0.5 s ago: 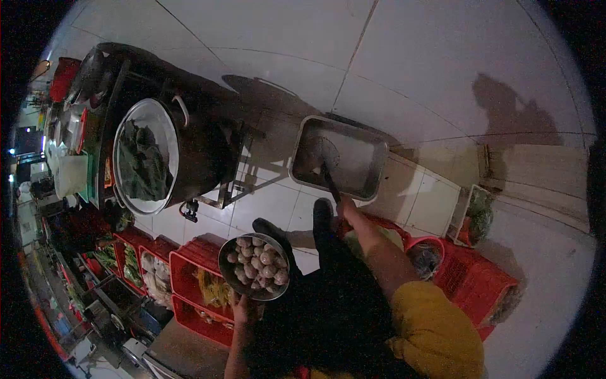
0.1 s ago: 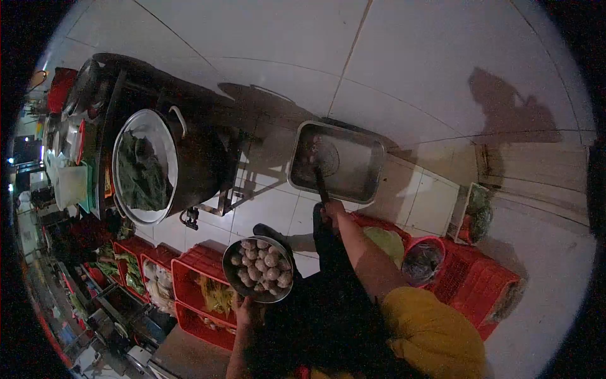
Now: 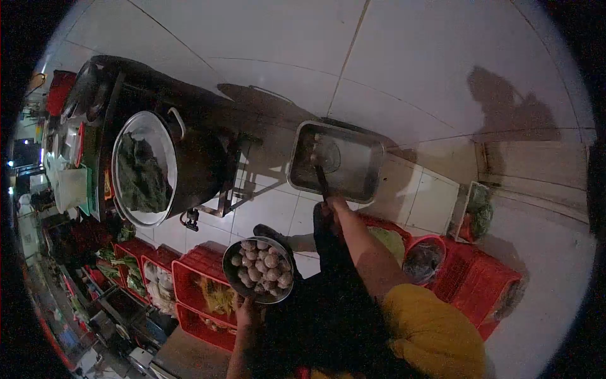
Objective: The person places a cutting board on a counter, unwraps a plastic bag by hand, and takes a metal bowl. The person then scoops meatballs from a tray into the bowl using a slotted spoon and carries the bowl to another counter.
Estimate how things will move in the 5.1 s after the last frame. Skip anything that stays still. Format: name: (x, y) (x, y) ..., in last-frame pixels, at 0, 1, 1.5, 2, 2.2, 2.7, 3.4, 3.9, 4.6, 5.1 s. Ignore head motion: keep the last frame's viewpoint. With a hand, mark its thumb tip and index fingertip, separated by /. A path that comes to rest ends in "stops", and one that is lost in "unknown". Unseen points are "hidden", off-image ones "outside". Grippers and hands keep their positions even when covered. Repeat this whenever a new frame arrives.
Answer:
metal bowl of meatballs: (259, 270) (265, 262) (302, 209) (330, 169) (335, 164) (338, 171) (242, 290) (219, 333) (206, 323) (204, 320)
long-handled slotted spoon: (320, 172) (332, 172) (376, 176) (368, 184) (370, 180) (389, 166) (344, 178) hidden hidden hidden
dark green cloth: (141, 174) (141, 174) (141, 174) (141, 174) (141, 174) (141, 174) (141, 174) (141, 176) (110, 151) (141, 164)
small scoop of meatballs: (315, 149) (318, 143) (358, 147) (332, 159) hidden hidden hidden hidden hidden hidden
left hand: (251, 294)/(248, 283) (253, 287)/(244, 274) (287, 232)/(281, 217) (320, 189)/(309, 177) (325, 182)/(311, 170) (319, 189)/(310, 173) (238, 316)/(226, 302) (231, 353)/(225, 343) (219, 345)/(214, 339) (217, 341)/(210, 335)
right hand: (326, 197)/(322, 198) (356, 206)/(353, 201) (412, 228)/(409, 220) (392, 249)/(397, 233) (386, 249)/(392, 229) (403, 238)/(409, 215) (347, 181)/(349, 169) (121, 183)/(124, 171) (91, 159)/(86, 147) (124, 180)/(129, 170)

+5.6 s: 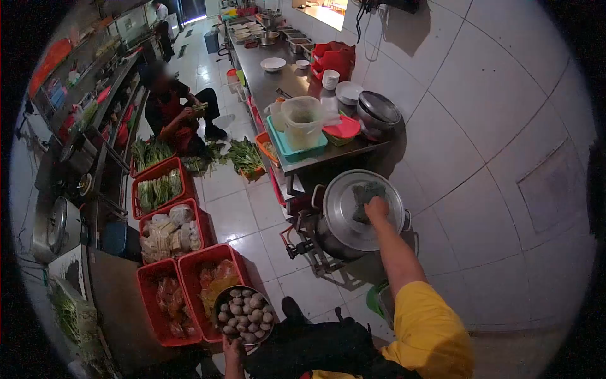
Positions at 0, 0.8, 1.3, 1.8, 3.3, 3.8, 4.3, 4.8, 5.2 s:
metal bowl of meatballs: (244, 316) (249, 317) (292, 321) (317, 325) (204, 272) (180, 189) (196, 113) (209, 72) (217, 50)
dark green cloth: (367, 199) (386, 189) (442, 276) (405, 301) hidden hidden hidden hidden hidden
large metal pot lid: (364, 209) (380, 203) (438, 288) (406, 307) hidden hidden hidden hidden hidden
left hand: (240, 340)/(229, 327) (242, 340)/(232, 327) (285, 344)/(274, 330) (321, 346)/(307, 338) (198, 302)/(190, 285) (166, 216)/(163, 202) (177, 124)/(178, 120) (189, 76)/(193, 79) (188, 79)/(193, 82)
right hand: (365, 204)/(376, 200) (387, 199)/(398, 194) (446, 285)/(453, 280) (411, 307)/(415, 304) (228, 247)/(227, 257) (198, 163)/(195, 181) (217, 101)/(213, 114) (228, 64)/(222, 74) (229, 42)/(222, 47)

